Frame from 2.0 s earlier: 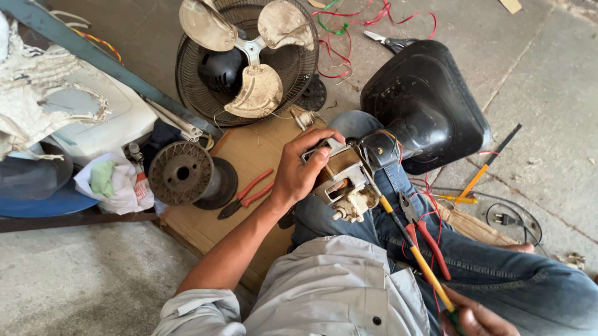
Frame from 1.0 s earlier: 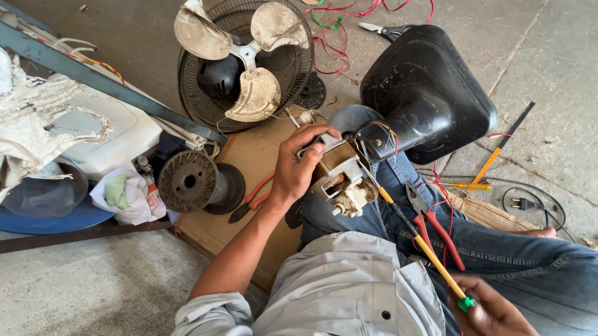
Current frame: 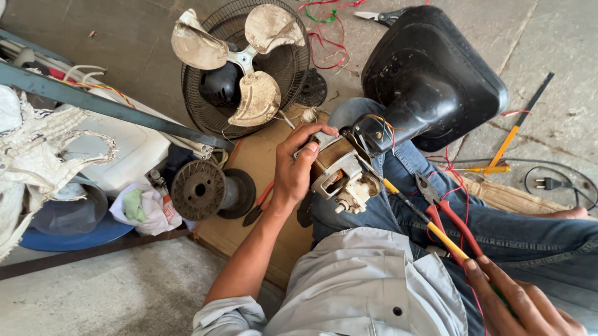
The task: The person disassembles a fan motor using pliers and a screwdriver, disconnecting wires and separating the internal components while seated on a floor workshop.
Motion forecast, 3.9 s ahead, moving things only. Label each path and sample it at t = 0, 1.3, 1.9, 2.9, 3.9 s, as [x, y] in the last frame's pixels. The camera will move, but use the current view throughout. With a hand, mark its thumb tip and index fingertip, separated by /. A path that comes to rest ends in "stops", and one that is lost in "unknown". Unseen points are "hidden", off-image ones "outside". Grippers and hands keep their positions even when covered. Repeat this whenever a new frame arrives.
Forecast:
fan motor on black stand: [342, 168] [354, 161] [354, 157] hidden [457, 45]
long yellow screwdriver with green handle: [432, 226] [523, 225] [558, 210] [515, 215] [589, 163]
left hand: [314, 146]/[329, 133] [337, 134]/[349, 122] [332, 133]/[347, 120] unknown
right hand: [484, 293]/[475, 265] [494, 299]/[491, 271] [487, 279]/[492, 260] [505, 295]/[516, 288] [529, 244]/[537, 229]

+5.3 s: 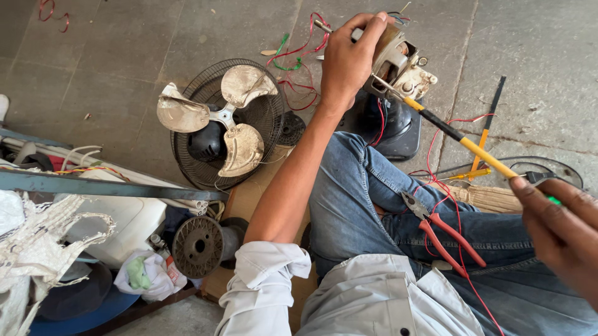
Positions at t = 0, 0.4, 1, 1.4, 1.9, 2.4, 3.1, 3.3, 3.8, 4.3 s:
fan motor on black stand: [394, 63] [395, 57] [368, 48] [375, 62] [379, 41] [373, 45] [358, 61] [362, 65] [363, 62] [371, 45]
long yellow screwdriver with green handle: [465, 142] [468, 133] [410, 256] stops
large red-handled combination pliers: [431, 222] [431, 222] [431, 222] [423, 227] [508, 168] [391, 127] [444, 110] [427, 103] [455, 108] [474, 51]
left hand: [379, 18]/[389, 25] [379, 18]/[385, 24] [320, 14]/outside [309, 51]/[317, 41] [303, 62]/[308, 60] [305, 73]/[309, 64] [324, 30]/[335, 14] [327, 31]/[344, 14] [321, 34]/[325, 26] [312, 60]/[323, 32]
right hand: [530, 205]/[519, 180] [533, 195]/[529, 176] [458, 293]/[452, 278] [426, 251]/[431, 229] [481, 181]/[536, 151] [375, 131]/[396, 102] [423, 111]/[478, 74] [412, 100]/[427, 72] [436, 112]/[486, 69] [436, 52]/outside

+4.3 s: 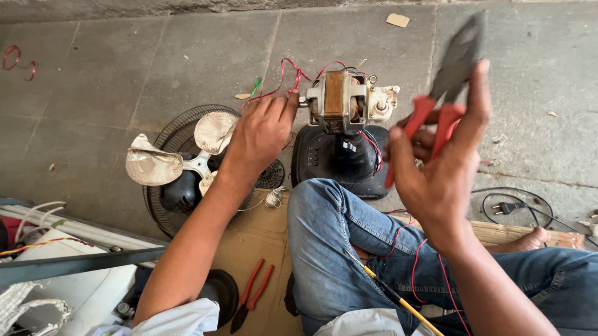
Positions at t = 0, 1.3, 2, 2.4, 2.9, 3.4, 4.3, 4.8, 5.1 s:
large red-handled combination pliers: [439, 107] [403, 180] [420, 167] [366, 196] [421, 169] [413, 148] [411, 182] [429, 120] [391, 122]
left hand: [283, 117]/[292, 91] [285, 108]/[286, 102] [283, 124]/[289, 108] [281, 110]/[281, 103] [273, 107]/[295, 71] [278, 106]/[300, 85] [280, 106]/[290, 89] [277, 109]/[289, 88] [276, 105]/[277, 102]
right hand: [401, 126]/[486, 66] [372, 200]/[422, 156] [381, 172]/[439, 141] [343, 225]/[379, 177] [393, 178]/[427, 151] [393, 155]/[400, 132] [406, 176]/[410, 169] [401, 143]/[460, 90] [388, 147]/[414, 69]

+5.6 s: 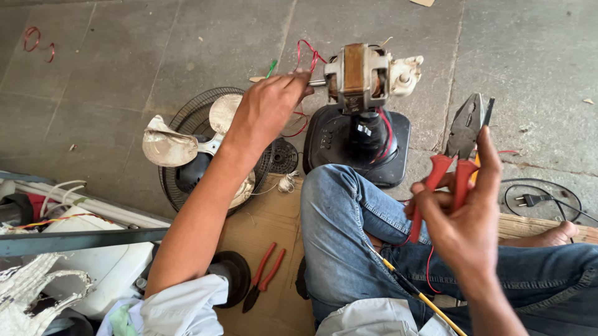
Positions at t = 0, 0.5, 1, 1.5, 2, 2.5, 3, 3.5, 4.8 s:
fan motor on black stand: [361, 79] [356, 73] [349, 85] [361, 81] [359, 81] [362, 74] [361, 76] [363, 77] [355, 68]
large red-handled combination pliers: [453, 164] [486, 158] [402, 192] [427, 211] [389, 258] [389, 258] [389, 258] [389, 258] [488, 134]
left hand: [300, 94]/[299, 86] [290, 97]/[299, 83] [289, 84]/[291, 85] [289, 94]/[299, 74] [300, 102]/[293, 64] [284, 93]/[296, 80] [289, 77]/[292, 73] [299, 90]/[303, 81] [294, 88]/[293, 78]
right hand: [422, 190]/[491, 137] [425, 156]/[456, 145] [379, 213]/[418, 167] [411, 234]/[438, 188] [411, 231]/[417, 196] [362, 110]/[358, 33] [361, 114]/[359, 36] [377, 116]/[385, 48] [515, 181]/[508, 104]

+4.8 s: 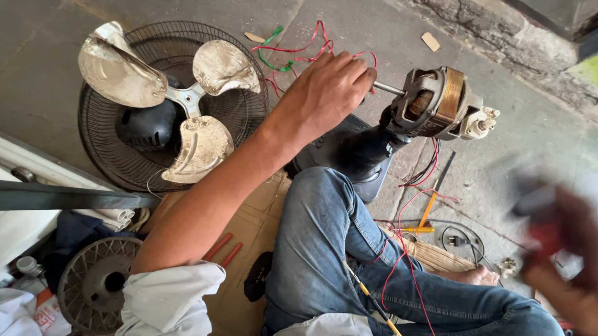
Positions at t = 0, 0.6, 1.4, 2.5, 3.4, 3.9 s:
fan motor on black stand: [439, 105] [444, 110] [452, 100] [455, 99] [462, 106] [453, 108]
large red-handled combination pliers: [547, 224] [498, 92] [385, 222] [370, 184] [373, 208] [390, 268]
left hand: [357, 88]/[364, 78] [362, 93]/[367, 88] [365, 95]/[373, 85] [369, 96]/[371, 90] [379, 87]/[381, 88] [382, 93]/[386, 86]
right hand: [520, 260]/[538, 197] [579, 126]/[574, 90] [394, 264]/[384, 209] [354, 208]/[368, 177] [366, 244]/[370, 207] [392, 306]/[391, 266]

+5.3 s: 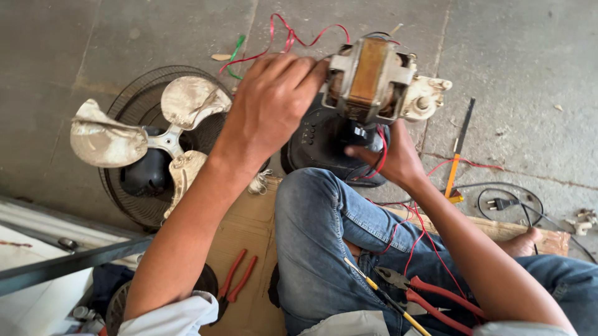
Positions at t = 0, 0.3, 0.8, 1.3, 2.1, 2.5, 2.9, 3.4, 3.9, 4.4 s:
fan motor on black stand: [372, 82] [396, 81] [441, 88] [448, 97] [465, 97] stops
left hand: [310, 83]/[322, 60] [332, 90]/[344, 70] [379, 85]/[396, 66] [366, 86]/[389, 59] [415, 173]/[415, 159] [431, 174]/[433, 166] [423, 172]/[424, 168] [447, 172]/[444, 164] [437, 163]/[435, 161] [427, 158]/[427, 157]
right hand: [350, 151]/[376, 108] [366, 144]/[379, 126] [403, 148]/[413, 131] [471, 193]/[471, 166] [441, 176]/[440, 163] [451, 172]/[456, 161] [452, 168]/[460, 152] [459, 173]/[469, 151] [453, 171]/[464, 149] [472, 165]/[481, 142]

